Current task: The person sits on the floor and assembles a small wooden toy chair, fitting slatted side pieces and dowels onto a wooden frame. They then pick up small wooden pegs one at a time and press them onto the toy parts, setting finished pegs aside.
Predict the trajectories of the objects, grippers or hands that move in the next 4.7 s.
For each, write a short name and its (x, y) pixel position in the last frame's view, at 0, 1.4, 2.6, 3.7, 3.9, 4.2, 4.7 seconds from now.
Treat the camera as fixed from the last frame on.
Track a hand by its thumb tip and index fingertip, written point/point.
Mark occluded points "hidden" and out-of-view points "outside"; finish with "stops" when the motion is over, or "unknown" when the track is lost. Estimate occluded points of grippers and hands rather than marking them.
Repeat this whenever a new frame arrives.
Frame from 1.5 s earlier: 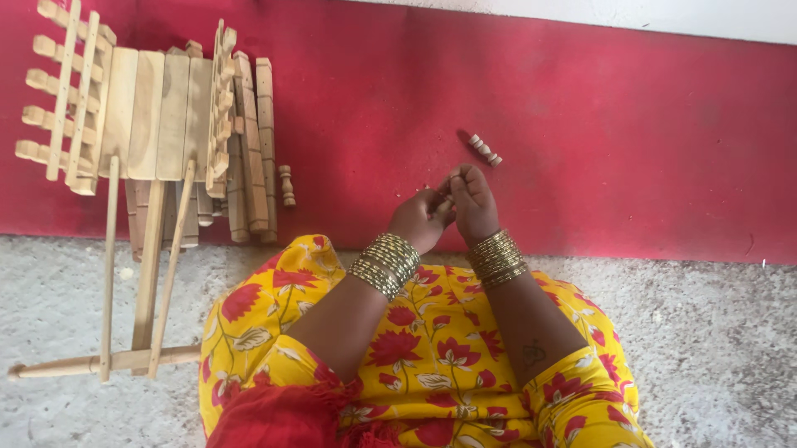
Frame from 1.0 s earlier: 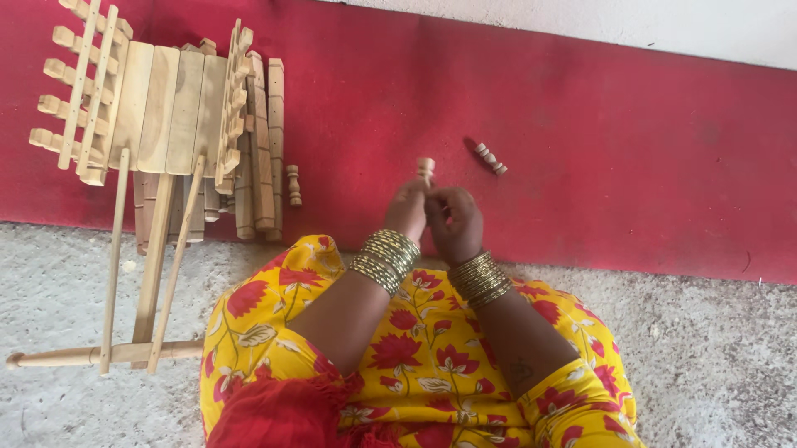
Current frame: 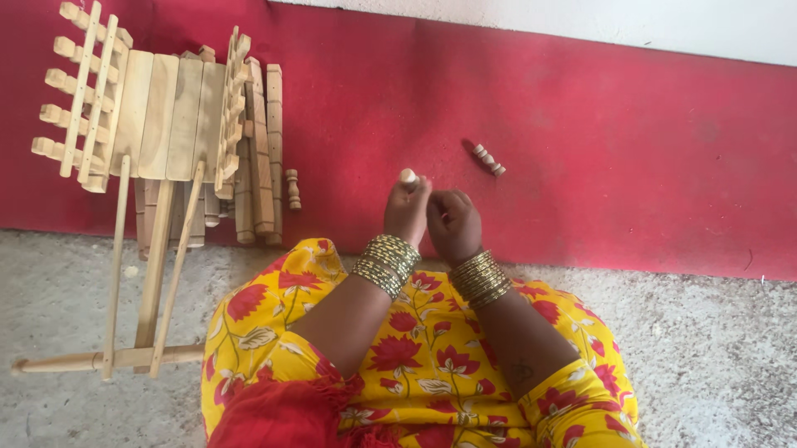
small turned wooden peg: (408, 183) (414, 192) (402, 189) (420, 177) (424, 179) (432, 186) (444, 198)
left hand: (423, 183)/(425, 185) (407, 178)/(399, 175) (418, 182)/(409, 180) (422, 182)/(426, 176) (429, 186)/(434, 181) (433, 189)/(441, 187) (438, 197)/(452, 193)
right hand: (433, 202)/(432, 200) (444, 194)/(442, 192) (428, 204)/(430, 183) (438, 194)/(435, 191) (444, 192)/(442, 191) (450, 191)/(446, 195) (460, 185)/(458, 186)

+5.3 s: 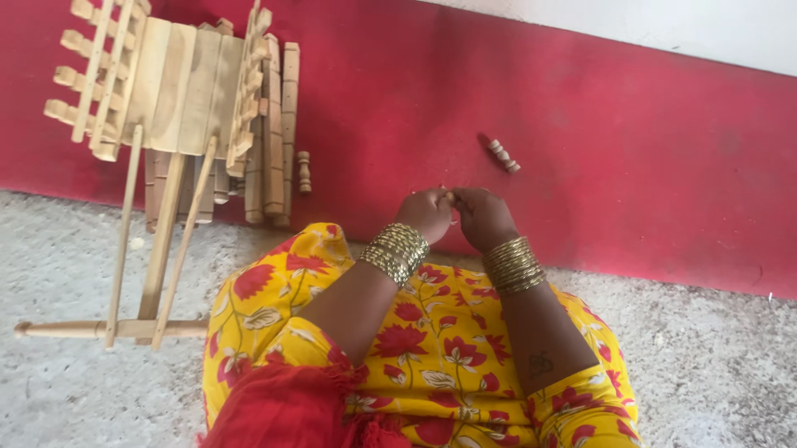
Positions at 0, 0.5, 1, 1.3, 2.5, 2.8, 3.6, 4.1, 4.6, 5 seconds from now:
small turned wooden peg: (446, 197) (449, 198) (458, 188) (442, 179) (360, 149) (350, 152) (322, 160) stops
small turned wooden peg: (504, 156) (504, 156) (504, 156) (504, 156) (504, 156) (505, 158) (470, 170) (441, 180) (447, 179) (468, 193)
left hand: (449, 193)/(448, 198) (453, 199)/(452, 211) (454, 189)/(467, 186) (440, 177)/(450, 171) (365, 165)/(350, 136) (367, 168)/(347, 134) (443, 178)/(458, 186) (443, 167)/(461, 177) (455, 179)/(470, 184) (465, 194)/(481, 197)
right hand: (456, 198)/(454, 190) (463, 203)/(457, 194) (474, 178)/(469, 178) (456, 185)/(453, 184) (483, 184)/(472, 180) (504, 168)/(526, 156) (434, 206)/(432, 169) (435, 217)/(440, 179) (459, 186)/(454, 164) (482, 168)/(477, 152)

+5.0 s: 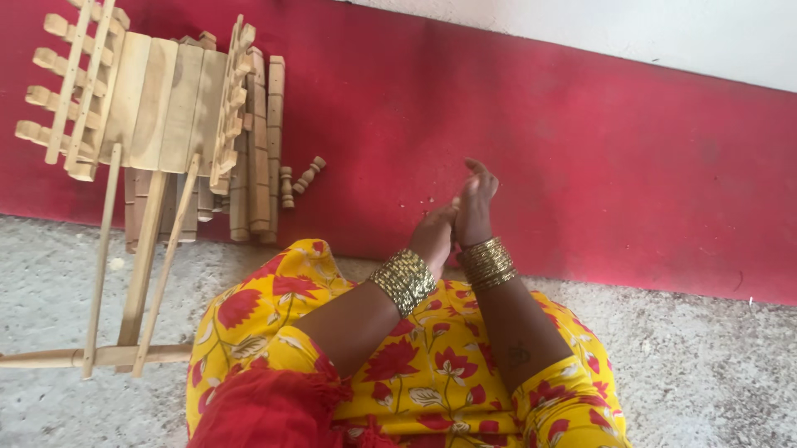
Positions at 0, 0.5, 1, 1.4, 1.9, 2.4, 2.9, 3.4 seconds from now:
small turned wooden peg: (455, 205) (443, 195) (431, 183) (466, 210) (429, 184) (429, 190) (433, 194) (440, 198)
left hand: (453, 205)/(469, 208) (446, 194)/(457, 206) (434, 182)/(445, 200) (465, 207)/(469, 236) (429, 178)/(439, 183) (428, 170)/(431, 174) (435, 174)/(441, 176) (440, 177)/(448, 180)
right hand: (468, 179)/(463, 163) (457, 189)/(450, 174) (447, 208)/(441, 178) (505, 165)/(486, 161) (437, 194)/(439, 173) (442, 191)/(439, 182) (445, 192)/(442, 188) (449, 188)/(451, 184)

